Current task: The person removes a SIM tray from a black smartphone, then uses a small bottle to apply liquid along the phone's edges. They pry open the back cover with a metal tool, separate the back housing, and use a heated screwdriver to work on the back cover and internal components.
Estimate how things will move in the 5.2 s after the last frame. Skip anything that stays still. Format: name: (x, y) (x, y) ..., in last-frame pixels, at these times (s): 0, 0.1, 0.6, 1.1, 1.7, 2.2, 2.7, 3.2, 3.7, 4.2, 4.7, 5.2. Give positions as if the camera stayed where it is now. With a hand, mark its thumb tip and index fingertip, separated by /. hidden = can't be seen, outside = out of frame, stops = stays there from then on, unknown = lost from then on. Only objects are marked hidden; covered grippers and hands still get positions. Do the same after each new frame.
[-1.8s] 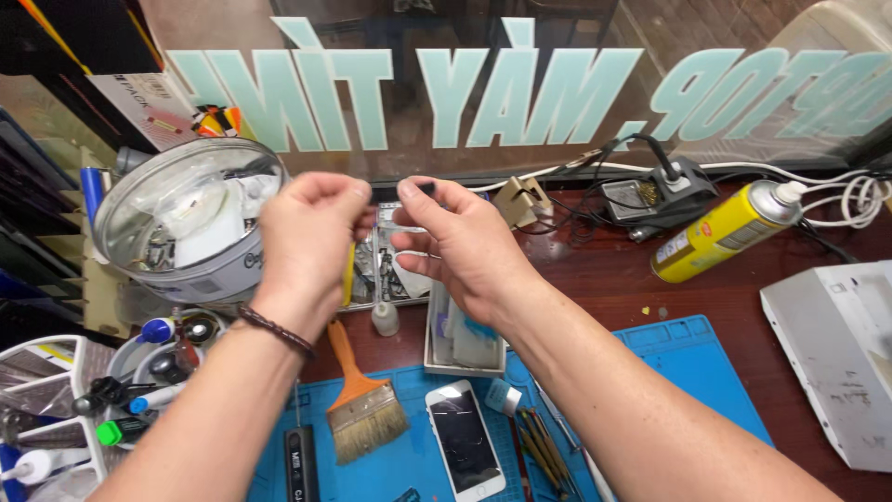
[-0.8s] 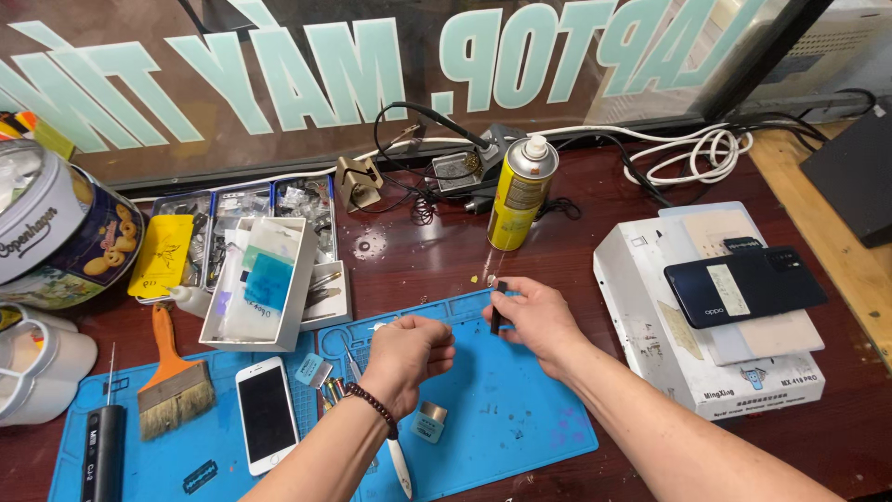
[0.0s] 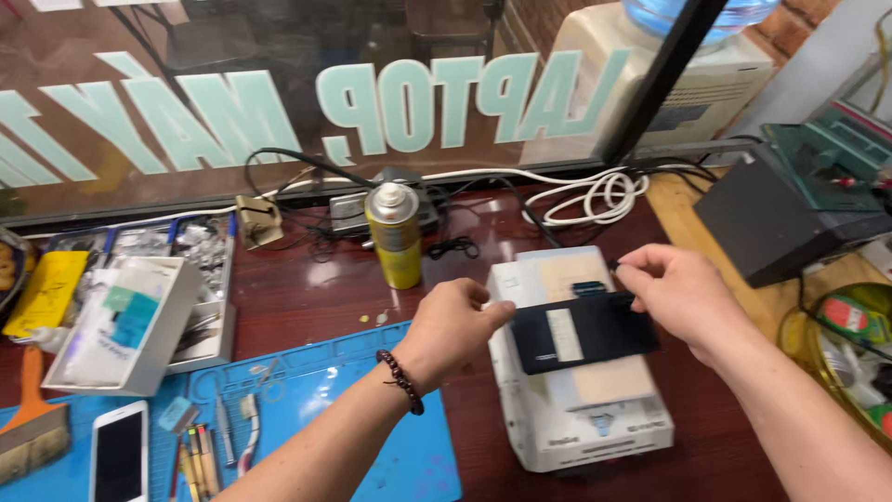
black smartphone: (585, 332) (585, 332) (597, 310) (604, 306) (633, 310) (620, 308) stops
thin black pry strip: (615, 265) (614, 286) (608, 277) (607, 288) hidden hidden (622, 264) (614, 265) (613, 267) (614, 268) (615, 273) (612, 275)
double-edged razor blade: (588, 289) (589, 288) (607, 269) (614, 275) (630, 275) (597, 260) (588, 259) (586, 256) (584, 257) (584, 257) (581, 258) (573, 250)
left hand: (510, 307)/(485, 306) (524, 314)/(498, 321) (529, 291)/(512, 298) (551, 287)/(534, 296) (596, 274)/(583, 282) (568, 274)/(557, 275) (559, 270)/(554, 275) (559, 270)/(558, 279) (561, 270)/(556, 280) (560, 271)/(556, 277) (561, 273)/(555, 277) (555, 262)/(552, 270)
right hand: (611, 271)/(607, 272) (622, 290)/(616, 294) (616, 286)/(601, 285) (620, 297)/(603, 288) (623, 305)/(612, 300) (621, 301)/(607, 295) (614, 265)/(605, 256) (597, 271)/(587, 267) (596, 271)/(590, 268) (597, 273)/(587, 269) (596, 278)/(590, 269) (592, 285)/(590, 277)

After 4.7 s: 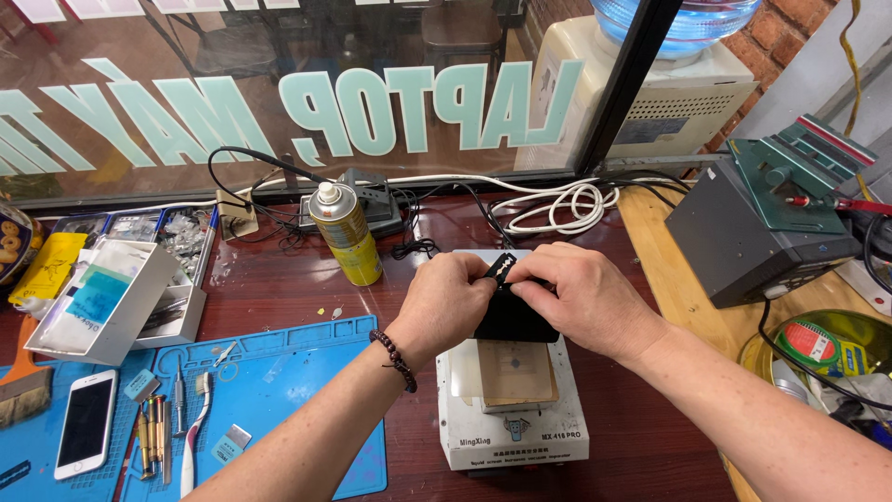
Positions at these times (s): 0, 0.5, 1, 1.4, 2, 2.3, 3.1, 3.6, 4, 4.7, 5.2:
black smartphone: (507, 315) (507, 317) (488, 316) (517, 320) (530, 292) (498, 275) (516, 263) (519, 239) (511, 239) (518, 242) (507, 259)
thin black pry strip: (537, 284) (533, 286) (528, 290) (570, 296) (568, 278) (539, 275) hidden hidden hidden hidden hidden
double-edged razor blade: (500, 268) (492, 259) (409, 197) (425, 251) (447, 324) stops
left hand: (491, 282)/(490, 286) (484, 271)/(486, 279) (404, 203)/(413, 221) (443, 289)/(437, 306) (445, 289)/(427, 316) (497, 274)/(499, 265) (468, 249)/(513, 255) (472, 243)/(516, 243) (472, 248)/(506, 237) (476, 272)/(481, 254) (489, 271)/(480, 252)
right hand: (517, 288)/(514, 280) (512, 295)/(513, 287) (511, 299)/(510, 286) (551, 303)/(550, 292) (572, 285)/(569, 283) (540, 282)/(533, 279) (545, 266)/(525, 266) (553, 256)/(534, 250) (547, 251)/(526, 246) (555, 251)/(538, 248) (539, 264)/(525, 258)

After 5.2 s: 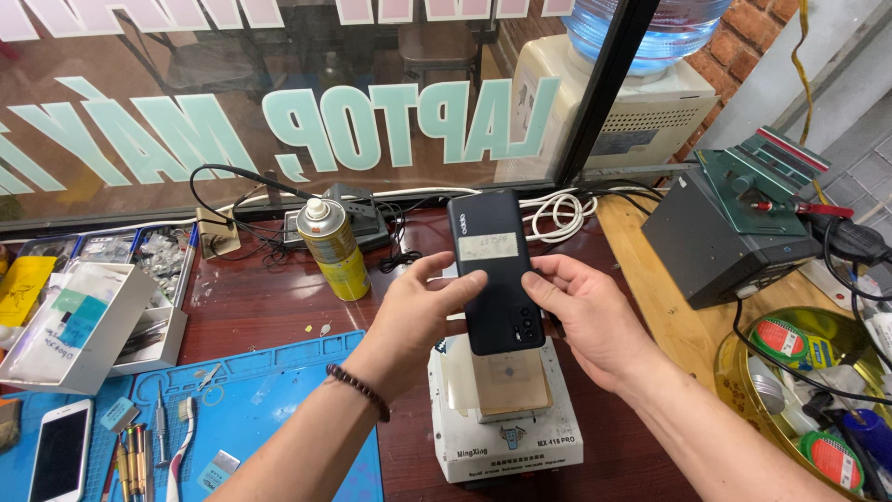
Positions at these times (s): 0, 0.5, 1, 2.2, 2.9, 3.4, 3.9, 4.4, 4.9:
black smartphone: (496, 272) (484, 274) (486, 275) (488, 276) (357, 282) (2, 335) outside outside (239, 279)
thin black pry strip: hidden (537, 316) (520, 286) hidden (413, 296) (150, 300) outside (24, 316) (324, 272)
small translucent dropper bottle: hidden hidden hidden hidden outside outside outside outside (243, 221)
left hand: (479, 284)/(469, 266) (491, 283)/(485, 267) (513, 306)/(474, 285) (512, 308)/(474, 290) (378, 283)/(371, 282) (27, 325)/(34, 333) outside outside (264, 266)/(256, 271)
right hand: (528, 276)/(513, 271) (523, 293)/(518, 287) (519, 291)/(517, 298) (516, 315)/(521, 322) (412, 277)/(412, 289) (153, 252)/(149, 281) (81, 324)/(68, 299) (28, 236)/(36, 213) (350, 188)/(353, 170)

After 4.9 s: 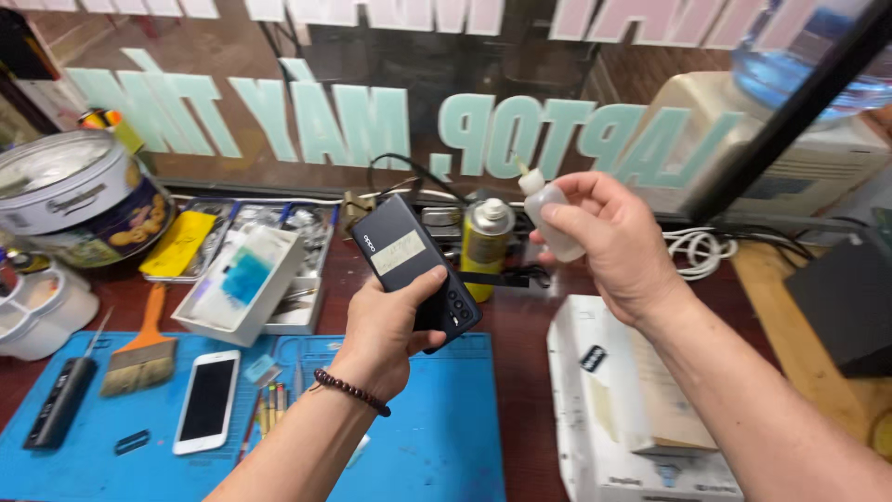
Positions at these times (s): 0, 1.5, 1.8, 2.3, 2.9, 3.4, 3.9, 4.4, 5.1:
black smartphone: (414, 272) (610, 317) (609, 315) (624, 309) (632, 300) (624, 298) (621, 295) (635, 302) (631, 303)
thin black pry strip: (493, 279) (674, 344) (681, 338) (691, 346) (679, 341) (693, 335) (693, 326) (670, 339) (663, 355)
small translucent dropper bottle: (553, 220) (821, 345) (817, 330) (724, 370) (747, 380) (774, 392) stops
left hand: (443, 264)/(425, 267) (635, 325)/(612, 322) (633, 318)/(613, 318) (653, 322)/(621, 313) (655, 332)/(622, 307) (649, 323)/(624, 305) (646, 316)/(623, 302) (655, 332)/(622, 308) (653, 334)/(619, 309)
right hand: (554, 202)/(550, 186) (731, 344)/(722, 329) (788, 300)/(742, 312) (696, 381)/(703, 357) (674, 344)/(663, 338) (682, 276)/(672, 329) (668, 286)/(671, 324) (664, 340)/(659, 344) (660, 364)/(666, 372)

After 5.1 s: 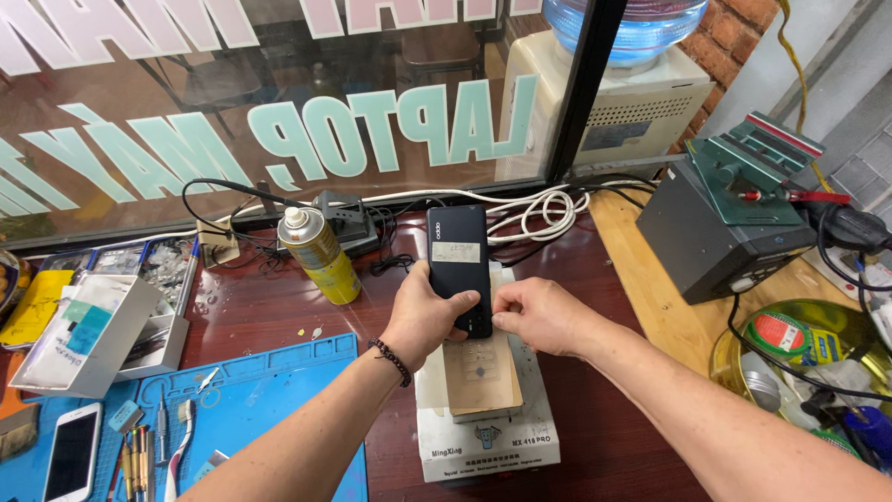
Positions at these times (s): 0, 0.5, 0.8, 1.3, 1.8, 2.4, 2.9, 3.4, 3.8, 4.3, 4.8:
black smartphone: (459, 271) (459, 270) (456, 268) (447, 301) (440, 299) (439, 298) (439, 301) (436, 302) (437, 303) (440, 308) (440, 314)
thin black pry strip: (499, 312) (499, 317) (503, 303) (511, 277) (507, 272) (505, 267) (509, 277) hidden hidden hidden hidden
left hand: (477, 296)/(453, 278) (476, 294)/(453, 279) (475, 289)/(458, 274) (402, 266)/(392, 286) (503, 304)/(492, 278) (507, 302)/(491, 276) (515, 308)/(494, 279) (520, 310)/(490, 279) (499, 322)/(498, 284) (491, 311)/(498, 272) (479, 301)/(479, 293)
right hand: (496, 322)/(503, 328) (494, 322)/(500, 327) (498, 320)/(501, 323) (505, 292)/(504, 281) (519, 275)/(502, 271) (514, 273)/(510, 270) (518, 280)/(513, 276) (517, 287)/(512, 282) (518, 289)/(513, 284) (541, 290)/(534, 279) (504, 277)/(496, 283)

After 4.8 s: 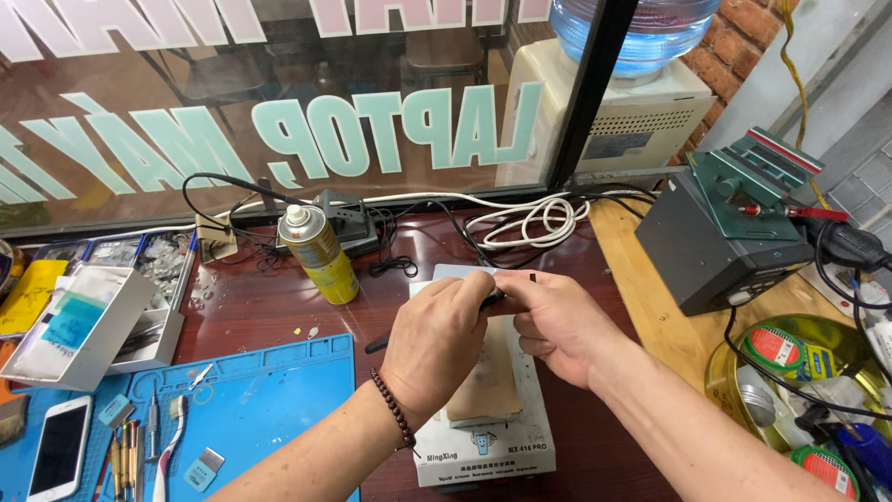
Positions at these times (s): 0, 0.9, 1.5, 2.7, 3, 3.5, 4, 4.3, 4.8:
black smartphone: (439, 318) (481, 310) (481, 306) (474, 305) (454, 304) (445, 305) (437, 319) (443, 294) (469, 302)
thin black pry strip: hidden hidden hidden hidden (544, 313) (529, 310) (531, 263) (540, 278) (536, 307)
left hand: (478, 306)/(479, 298) (441, 298)/(474, 295) (440, 298)/(475, 295) (433, 300)/(471, 295) (418, 306)/(450, 296) (409, 307)/(441, 299) (431, 333)/(455, 343) (376, 244)/(414, 286) (434, 306)/(431, 272)
right hand: (504, 283)/(496, 288) (544, 233)/(516, 234) (533, 249)/(513, 225) (521, 237)/(512, 224) (515, 322)/(535, 295) (499, 331)/(519, 296) (493, 280)/(486, 262) (501, 281)/(500, 282) (498, 304)/(501, 297)

